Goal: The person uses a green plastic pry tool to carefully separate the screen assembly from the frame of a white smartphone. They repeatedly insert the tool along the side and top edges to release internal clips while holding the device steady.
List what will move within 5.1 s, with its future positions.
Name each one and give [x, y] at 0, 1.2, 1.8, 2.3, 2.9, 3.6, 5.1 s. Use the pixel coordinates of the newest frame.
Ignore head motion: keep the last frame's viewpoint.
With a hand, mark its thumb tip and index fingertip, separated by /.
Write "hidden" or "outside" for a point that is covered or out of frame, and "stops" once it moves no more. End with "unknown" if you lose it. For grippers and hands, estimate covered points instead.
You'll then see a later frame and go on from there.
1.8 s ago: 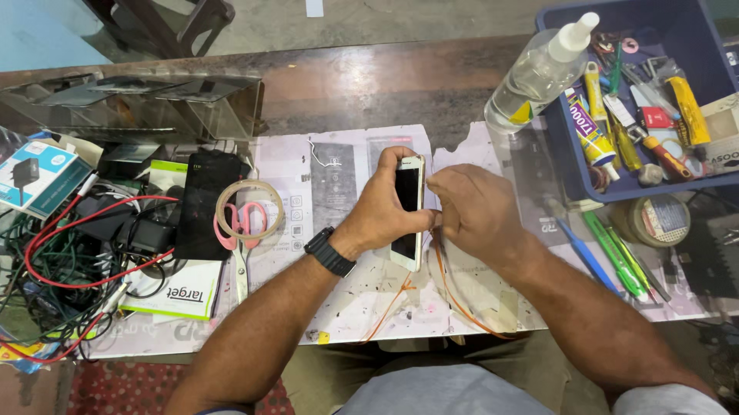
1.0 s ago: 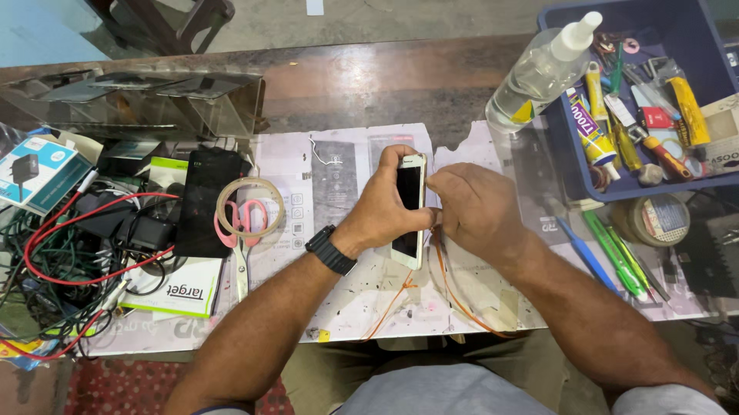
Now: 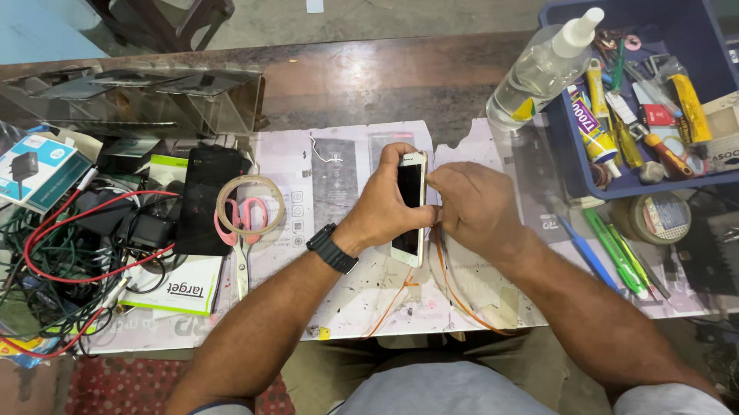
orange cord with metal ring and pin: [438, 235] [437, 232] [437, 232] [438, 232] [436, 231] [440, 231] [458, 238]
right hand: [445, 187]/[436, 176] [443, 179]/[442, 172] [440, 183]/[439, 173] [441, 183]/[438, 172] [444, 184]/[436, 172] [445, 184]/[436, 173] [447, 205]/[450, 177]

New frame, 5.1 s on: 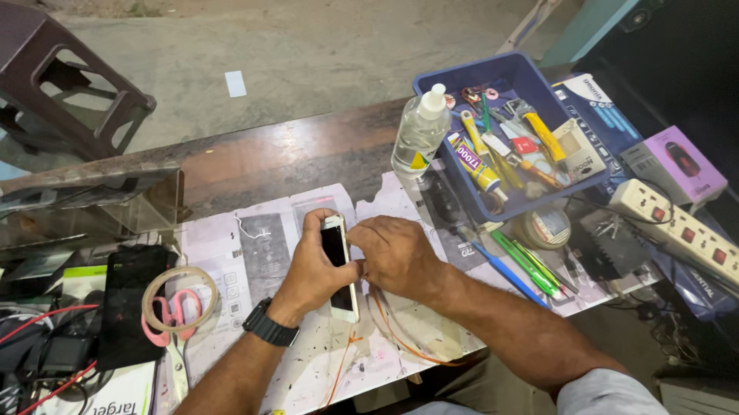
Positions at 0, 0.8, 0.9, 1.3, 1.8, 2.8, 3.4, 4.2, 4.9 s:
orange cord with metal ring and pin: [373, 289] [358, 285] [359, 285] [358, 284] [358, 284] [357, 284] [355, 285] [356, 285] [361, 278]
right hand: [359, 261]/[354, 236] [361, 244]/[348, 235] [364, 243]/[350, 235] [359, 240]/[350, 235] [354, 238]/[350, 234] stops

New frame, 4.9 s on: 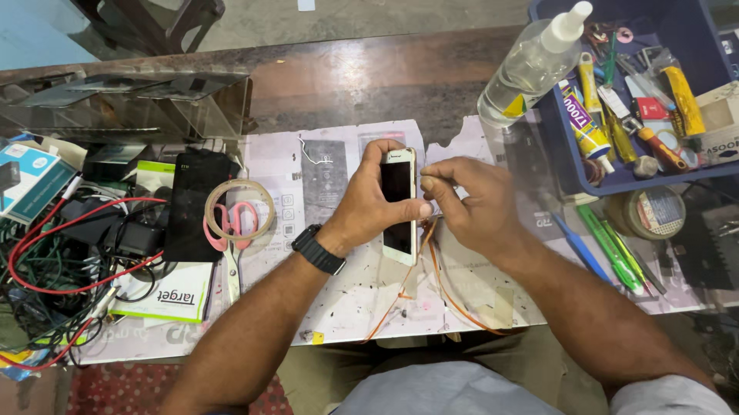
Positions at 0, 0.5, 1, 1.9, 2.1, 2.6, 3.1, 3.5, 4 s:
white smartphone: [400, 206] [397, 210] [393, 211] [406, 200] [406, 197] [416, 196] [423, 200] [426, 200] [407, 205]
orange cord with metal ring and pin: [431, 227] [426, 226] [423, 228] [431, 259] [433, 251] [436, 259] [443, 261] [447, 260] [448, 231]
left hand: [429, 210]/[405, 151] [423, 213]/[415, 154] [421, 218]/[414, 160] [411, 198]/[401, 146] [405, 187]/[394, 153] [418, 174]/[401, 136] [435, 202]/[410, 141] [440, 203]/[419, 139] [433, 215]/[424, 143]
right hand: [428, 180]/[430, 174] [426, 180]/[425, 176] [425, 181]/[422, 177] [436, 178]/[434, 170] [439, 177]/[438, 174] [439, 165]/[440, 161] [440, 169]/[441, 157] [444, 166]/[446, 158] [440, 179]/[440, 165]

